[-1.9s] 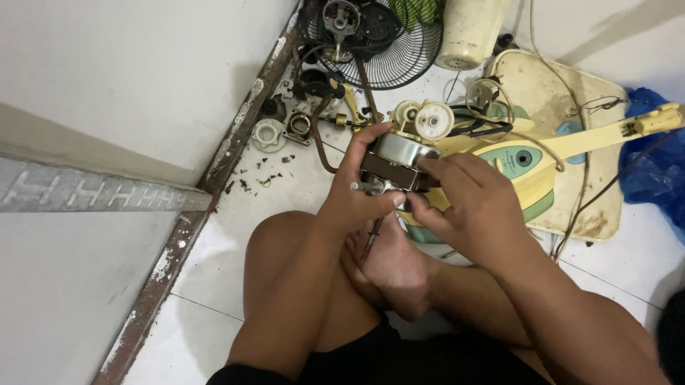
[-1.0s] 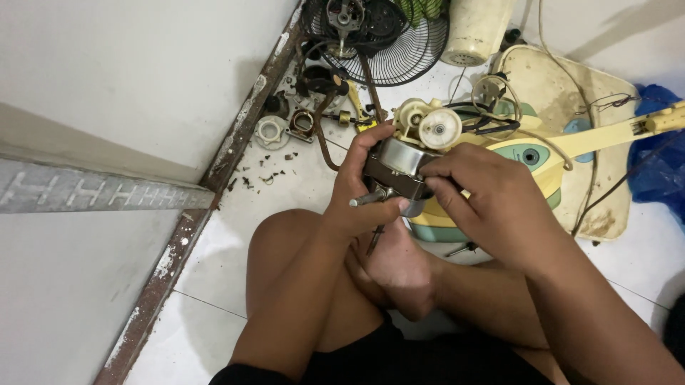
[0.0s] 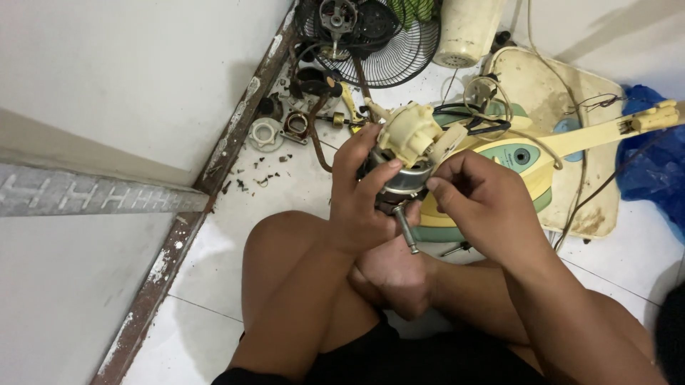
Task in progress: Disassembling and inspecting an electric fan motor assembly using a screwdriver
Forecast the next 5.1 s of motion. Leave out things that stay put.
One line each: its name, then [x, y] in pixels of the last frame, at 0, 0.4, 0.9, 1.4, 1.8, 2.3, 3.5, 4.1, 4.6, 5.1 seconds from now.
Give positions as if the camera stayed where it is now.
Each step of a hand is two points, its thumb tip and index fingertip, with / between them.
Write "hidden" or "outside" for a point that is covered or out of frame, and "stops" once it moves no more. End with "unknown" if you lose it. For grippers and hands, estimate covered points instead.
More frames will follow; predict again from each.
metal fan motor with cream gearbox: [401, 166] [406, 167] [408, 168] [412, 169] [412, 169] [410, 169] [395, 164] [382, 158] [371, 153] [361, 143]
left hand: [422, 201]/[396, 162] [420, 192]/[404, 166] [422, 191]/[407, 165] [428, 201]/[406, 171] [427, 202]/[405, 170] [426, 205]/[406, 170] [418, 200]/[391, 164] [407, 185]/[370, 155] [400, 178]/[342, 136] [368, 158]/[322, 124]
right hand: [435, 183]/[438, 189] [442, 187]/[443, 186] [446, 187]/[444, 178] [444, 187]/[450, 186] [445, 185]/[441, 184] [442, 186]/[444, 186] [436, 199]/[443, 193] [429, 200]/[434, 176] [421, 187]/[425, 164] [388, 185]/[407, 126]

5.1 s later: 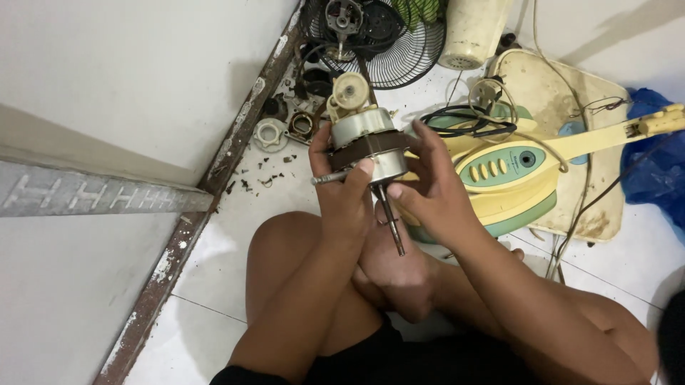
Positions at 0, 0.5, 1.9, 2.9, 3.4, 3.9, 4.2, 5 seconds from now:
metal fan motor with cream gearbox: [367, 145] [381, 146] [376, 142] [341, 129] stops
black-handled screwdriver: [449, 256] [449, 256] [449, 256] [462, 247] [459, 249] hidden hidden [492, 213]
left hand: [375, 160]/[328, 126] [371, 182]/[328, 131] [355, 139]/[377, 125] [314, 145]/[328, 124] [312, 140]/[328, 117] [312, 137]/[331, 117] stops
right hand: [394, 187]/[413, 128] [399, 184]/[406, 125] [399, 173]/[395, 107] [475, 255]/[473, 248] [483, 235]/[485, 231] [376, 251]/[369, 244] [386, 269]/[383, 262] [490, 225]/[483, 210]

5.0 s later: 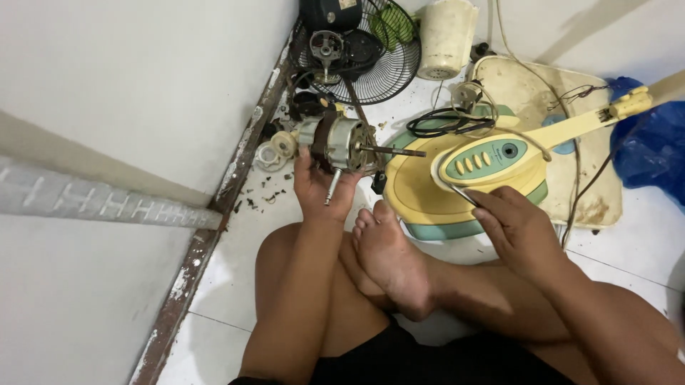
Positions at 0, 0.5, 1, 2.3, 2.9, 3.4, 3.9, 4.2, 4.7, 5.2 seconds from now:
metal fan motor with cream gearbox: [330, 141] [334, 140] [339, 144] [344, 141] [346, 142] [347, 144] [352, 145] [353, 145] [358, 149] [343, 142]
black-handled screwdriver: [468, 198] [389, 165] [378, 163] [397, 164] [398, 166] [397, 172] [401, 181] [401, 181] [405, 184] [423, 200]
left hand: [302, 148]/[319, 135] [311, 141]/[324, 133] [321, 143]/[331, 144] [331, 143]/[316, 124] [335, 147]/[313, 127] [333, 142]/[315, 125] [340, 155]/[320, 134] [344, 149]/[319, 127] [357, 149]/[325, 125] [334, 137]/[319, 120]
right hand: [474, 213]/[467, 200] [394, 176]/[387, 159] [389, 171]/[381, 163] [396, 176]/[403, 161] [397, 181]/[403, 165] [396, 181]/[398, 170] [398, 193]/[404, 173] [396, 191]/[403, 173] [406, 190]/[409, 180] [428, 207]/[425, 189]

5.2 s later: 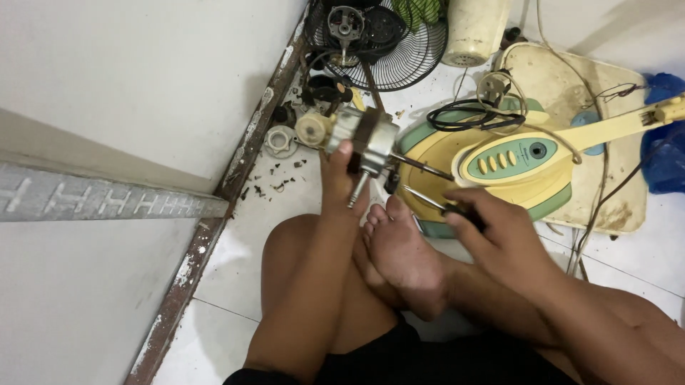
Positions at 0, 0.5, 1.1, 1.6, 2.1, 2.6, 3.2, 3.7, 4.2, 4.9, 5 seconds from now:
metal fan motor with cream gearbox: [362, 139] [357, 140] [365, 138] [401, 174] [388, 178] [362, 175] [347, 163] [377, 194] [463, 260] [380, 256] [378, 259]
black-handled screwdriver: [445, 207] [486, 249] stops
small thin metal bolt: hidden hidden hidden hidden hidden hidden hidden [489, 176] [486, 227] [506, 237] [503, 247]
left hand: [354, 134]/[337, 112] [340, 132]/[352, 123] [340, 138]/[362, 122] [400, 198]/[394, 133] [346, 186]/[394, 139] [303, 186]/[374, 129] [299, 172]/[344, 107] [341, 216]/[388, 151] [436, 264]/[490, 217] [384, 256]/[381, 228] [382, 257]/[373, 229]
right hand: [450, 216]/[448, 195] [494, 256]/[488, 247] [491, 254]/[492, 247] [447, 219]/[453, 149] [406, 150]/[400, 138] [256, 183]/[248, 176] [380, 156]/[348, 141] [491, 184]/[498, 175] [490, 234]/[492, 227] [511, 242]/[512, 246] [505, 245]/[507, 249]

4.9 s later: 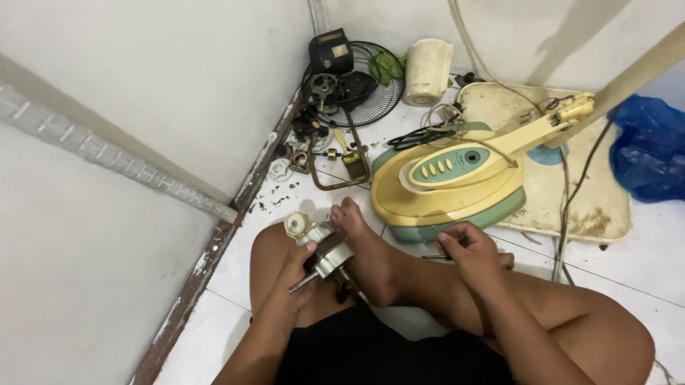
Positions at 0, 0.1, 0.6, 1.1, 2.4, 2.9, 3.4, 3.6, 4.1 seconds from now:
small thin metal bolt: [437, 230] [435, 240] [421, 240] [417, 240] [402, 263] [401, 260] [410, 249] [411, 249] [403, 263]
left hand: [315, 242]/[322, 224] [315, 244]/[317, 226] [327, 249]/[293, 239] [321, 247]/[282, 218] [398, 252]/[403, 260] [397, 250]/[396, 277] [400, 258]/[407, 239] [404, 252]/[406, 255] [398, 251]/[393, 281]
right hand: [441, 234]/[443, 239] [437, 238]/[439, 242] [424, 246]/[426, 247] [421, 246]/[422, 241] [408, 274]/[407, 269] [412, 266]/[402, 266] [421, 255]/[416, 254] [422, 256]/[417, 255] [416, 269]/[406, 268]

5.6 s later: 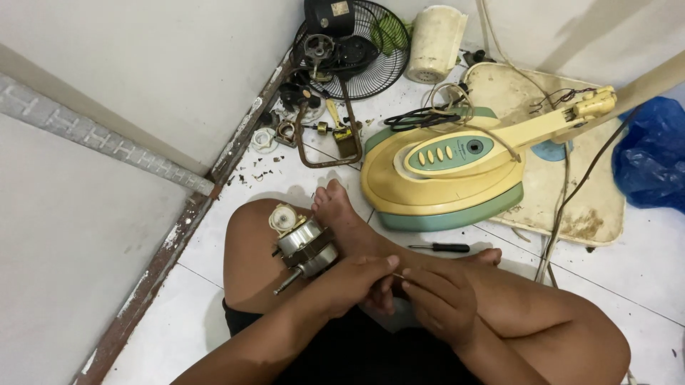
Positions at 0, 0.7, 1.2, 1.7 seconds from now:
small thin metal bolt: [398, 276] [398, 279] [415, 242] [420, 229]
left hand: [398, 258]/[389, 289] [383, 256]/[376, 291] [313, 218]/[318, 208] [287, 175]/[291, 169]
right hand: [415, 292]/[406, 285] [407, 282]/[402, 284] [420, 247]/[420, 230] [420, 233]/[420, 222]

